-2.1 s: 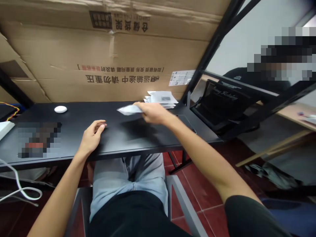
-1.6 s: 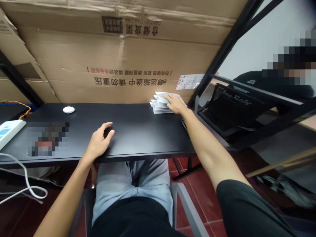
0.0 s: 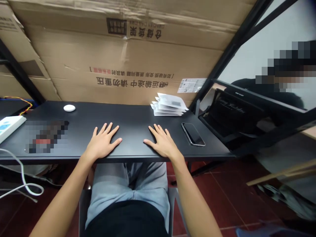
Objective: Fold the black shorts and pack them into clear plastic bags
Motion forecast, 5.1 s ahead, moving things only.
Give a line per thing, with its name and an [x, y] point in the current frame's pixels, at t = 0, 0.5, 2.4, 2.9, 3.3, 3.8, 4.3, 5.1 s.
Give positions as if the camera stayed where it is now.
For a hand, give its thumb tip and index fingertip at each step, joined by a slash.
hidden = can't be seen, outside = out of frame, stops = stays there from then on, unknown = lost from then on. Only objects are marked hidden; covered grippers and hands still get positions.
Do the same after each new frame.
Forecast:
frosted plastic bag: [172, 101] [172, 101] [172, 101] [172, 101] [172, 101] [172, 101] [169, 99] [132, 126]

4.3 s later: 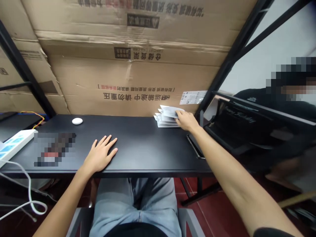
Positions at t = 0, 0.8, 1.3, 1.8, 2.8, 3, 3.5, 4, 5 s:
frosted plastic bag: [172, 111] [137, 139] [138, 143] [138, 145] [136, 144] [136, 144] [141, 144] [138, 140] [111, 130]
right hand: [176, 118]/[175, 113] [139, 154]/[135, 148] unknown

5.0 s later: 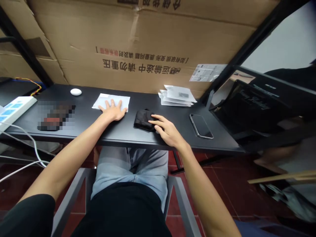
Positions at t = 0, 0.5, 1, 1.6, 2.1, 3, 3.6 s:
frosted plastic bag: [112, 102] [103, 93] stops
black fabric garment: [145, 120] [144, 120] [149, 120] [138, 119] [140, 120] [132, 118] [131, 126]
left hand: [127, 107]/[121, 100] [116, 96]/[110, 90] [149, 127]/[148, 123] [121, 118]/[116, 119] [127, 113]/[127, 111] [108, 106]/[110, 105] [112, 129]/[114, 118]
right hand: [156, 126]/[148, 122] [152, 127]/[147, 123] [154, 126]/[152, 120] [153, 125]/[151, 126] [154, 124]/[152, 127] [155, 112]/[153, 112] [156, 139]/[155, 137]

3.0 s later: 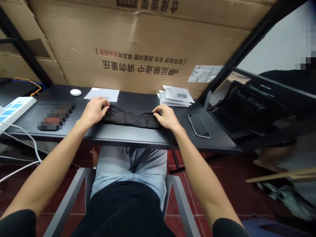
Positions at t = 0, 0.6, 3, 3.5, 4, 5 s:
black fabric garment: [131, 118] [130, 126] [131, 123] stops
frosted plastic bag: [178, 94] [178, 94] [178, 94] [174, 93] [173, 91] [135, 116]
left hand: [108, 106]/[110, 106] [112, 130]/[114, 118] [123, 120]/[121, 112] [124, 121]/[122, 112] [123, 121]/[122, 110] [114, 118]/[126, 112]
right hand: [154, 113]/[152, 112] [154, 139]/[154, 137] unknown

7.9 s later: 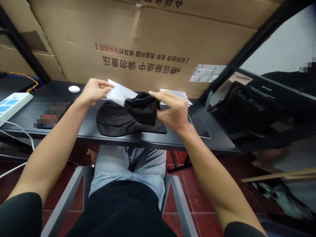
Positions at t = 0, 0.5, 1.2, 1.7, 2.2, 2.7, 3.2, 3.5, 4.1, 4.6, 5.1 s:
frosted plastic bag: [121, 93] [102, 90] stops
black fabric garment: [143, 108] [158, 106] [150, 97] [149, 116] [148, 111] [140, 113] [129, 109] [129, 110] [131, 117] [135, 117] [133, 115]
left hand: [114, 88]/[113, 88] [86, 86]/[86, 85] [134, 123]/[135, 114] [138, 122]/[140, 110] [135, 108]/[138, 97] [134, 113]/[132, 104] [101, 108]/[98, 96] [110, 105]/[112, 102] [109, 132]/[115, 125] [119, 118]/[119, 113] [123, 91]/[124, 86]
right hand: [153, 102]/[146, 94] [164, 103]/[162, 99] [158, 94]/[151, 93] [158, 119]/[156, 115] [155, 121]/[150, 119] [154, 121]/[151, 120] [152, 114]/[149, 111] [152, 112]/[149, 110] [157, 138]/[151, 134] [156, 122]/[153, 119] [158, 98]/[157, 94]

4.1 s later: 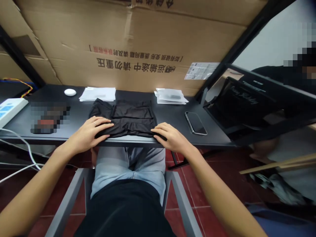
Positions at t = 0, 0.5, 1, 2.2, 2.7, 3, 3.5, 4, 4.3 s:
frosted plastic bag: [170, 95] [170, 95] [170, 95] [167, 92] [132, 108] [137, 111] stops
left hand: [107, 134]/[113, 126] [116, 119]/[117, 114] [119, 92]/[119, 87] [122, 123]/[118, 111] [126, 119]/[126, 107] [129, 120]/[132, 121] [141, 121]/[144, 120] [154, 121]/[154, 122] [152, 120]/[152, 121]
right hand: [154, 137]/[149, 133] [153, 121]/[150, 118] [154, 97]/[153, 93] [173, 97]/[172, 93] [142, 114]/[137, 112] [147, 121]/[142, 115] [157, 122]/[154, 125] stops

